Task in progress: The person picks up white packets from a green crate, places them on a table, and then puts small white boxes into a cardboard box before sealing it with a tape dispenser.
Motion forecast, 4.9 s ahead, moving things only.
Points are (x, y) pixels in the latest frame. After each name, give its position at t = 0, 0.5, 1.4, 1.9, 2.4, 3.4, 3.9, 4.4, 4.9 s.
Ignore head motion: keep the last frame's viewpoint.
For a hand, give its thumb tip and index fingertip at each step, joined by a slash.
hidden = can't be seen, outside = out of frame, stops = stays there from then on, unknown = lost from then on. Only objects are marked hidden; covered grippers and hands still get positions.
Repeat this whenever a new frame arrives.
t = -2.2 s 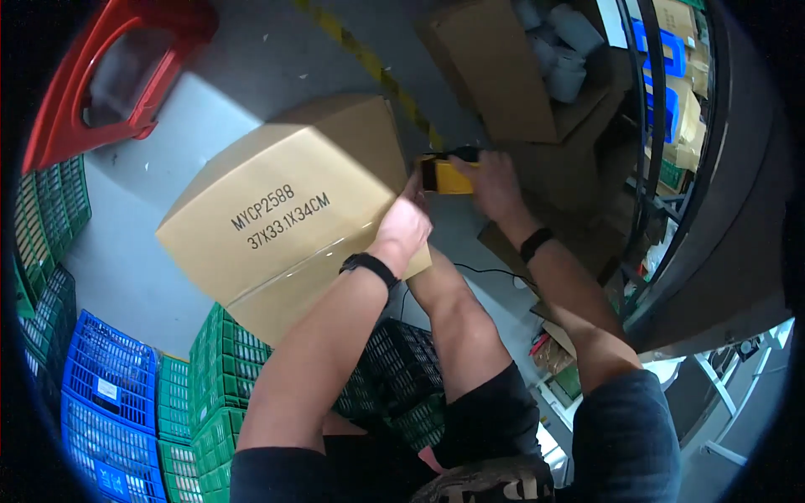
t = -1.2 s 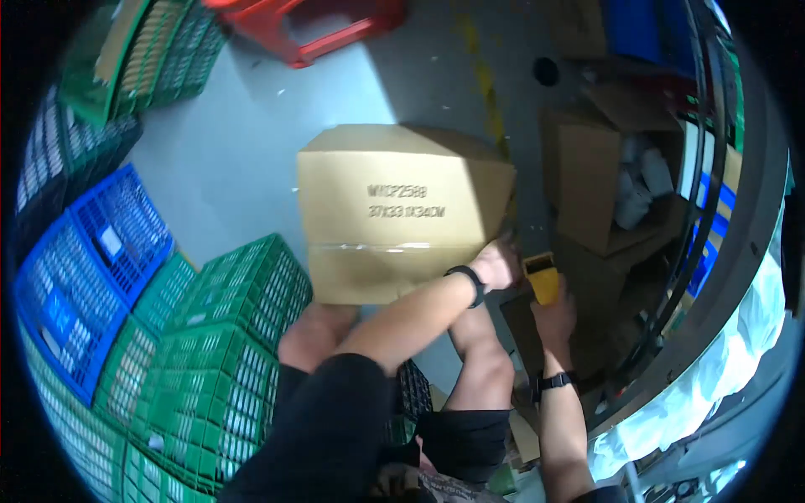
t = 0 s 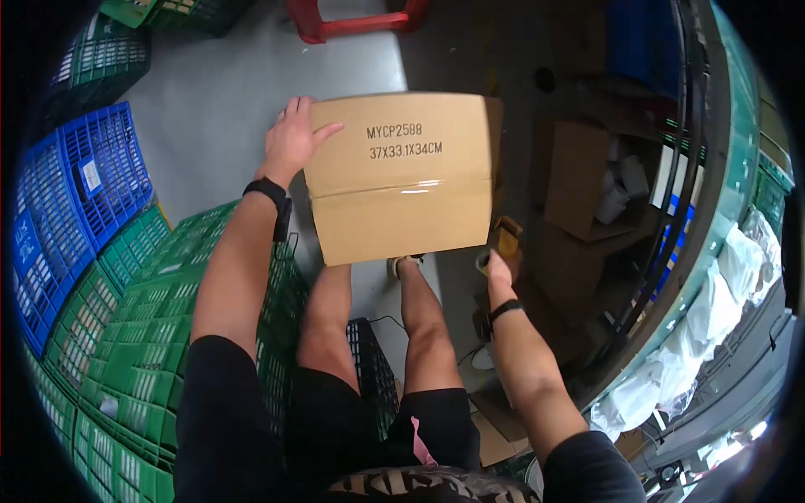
printed cardboard box: (402, 176) (427, 153) (434, 157) stops
yellow tape dispenser: (503, 244) (515, 259) (420, 308) (406, 303) (425, 297) (437, 290) (432, 284) stops
left hand: (339, 125)/(312, 104) (348, 154)/(317, 144) (386, 282)/(399, 277) (361, 281)/(375, 277) (340, 254)/(353, 253) (318, 162)/(324, 172) (320, 154)/(324, 166) (330, 155)/(330, 168) (335, 161)/(331, 174)
right hand: (489, 250)/(510, 252) (508, 265)/(527, 259) (435, 329)/(444, 293) (427, 324)/(426, 286) (444, 324)/(446, 285) (451, 322)/(461, 280) (442, 318)/(454, 274) stops

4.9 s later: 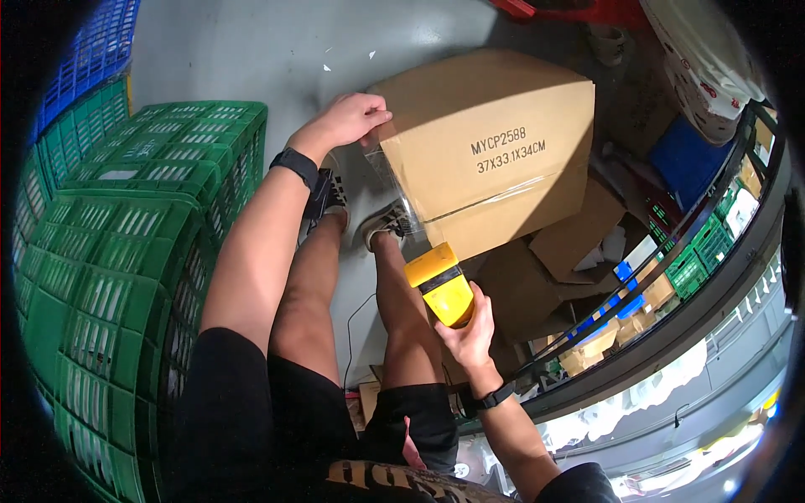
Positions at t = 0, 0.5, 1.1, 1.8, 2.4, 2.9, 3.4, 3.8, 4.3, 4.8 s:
yellow tape dispenser: (440, 285) (436, 282) (426, 277) (456, 318) (447, 309) (454, 308) (448, 302) (442, 281) (435, 267) (450, 263)
left hand: (390, 113)/(376, 124) (384, 94)/(366, 97) (429, 132)/(390, 103) (418, 124)/(386, 93) (392, 199)/(392, 193) (393, 204)/(387, 195) (420, 252)/(410, 237) (429, 263)/(425, 257) (426, 258)/(421, 257) (425, 257)/(419, 252)
right hand: (441, 320)/(472, 283) (440, 319)/(469, 284) (433, 312)/(463, 279) (452, 340)/(476, 315) (446, 332)/(469, 307) (456, 332)/(474, 311) (449, 326)/(467, 301) (444, 310)/(462, 283) (440, 284)/(454, 263) (441, 286)/(461, 268)

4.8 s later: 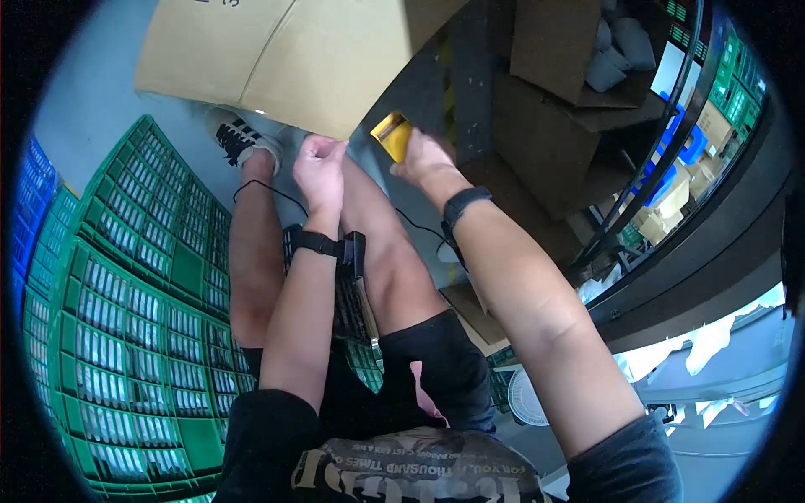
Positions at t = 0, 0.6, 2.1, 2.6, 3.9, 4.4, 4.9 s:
printed cardboard box: (289, 53) (289, 53) (289, 53) (289, 53) (289, 53) outside outside
yellow tape dispenser: (394, 136) (432, 190) (452, 175) (451, 177) (435, 176) (433, 175) (469, 189)
left hand: (346, 143)/(334, 142) (297, 146)/(341, 116) (333, 132)/(334, 112) (326, 138)/(306, 141) (199, 62)/(195, 98) (188, 86)/(210, 85) (189, 56)/(199, 71)
right hand: (395, 170)/(416, 137) (425, 219)/(448, 200) (442, 202)/(459, 172) (445, 204)/(463, 170) (434, 192)/(451, 171) (436, 179)/(451, 164) (468, 196)/(483, 181)

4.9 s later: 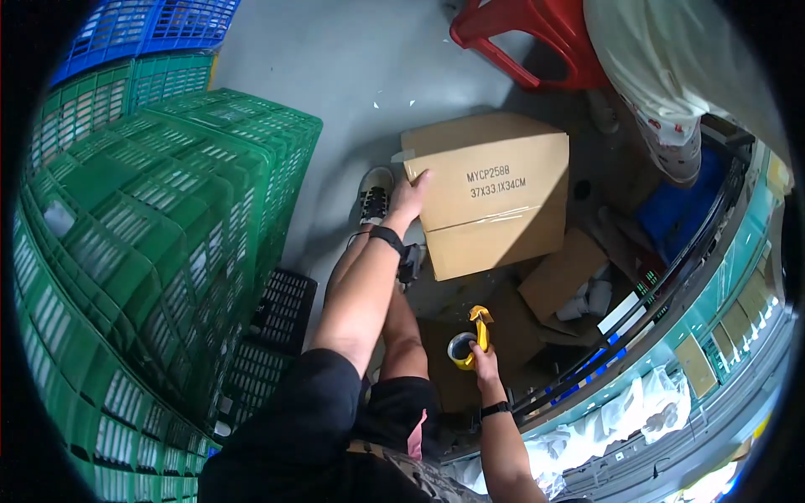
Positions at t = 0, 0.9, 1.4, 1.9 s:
yellow tape dispenser: (472, 340) (476, 358) (454, 307) (503, 287)
left hand: (428, 174)/(411, 174) (468, 227)/(458, 220) (541, 184)/(553, 148) (517, 135)/(512, 101)
right hand: (472, 342)/(478, 340) (474, 364)/(478, 364) (458, 320)/(452, 298) (507, 298)/(505, 279)

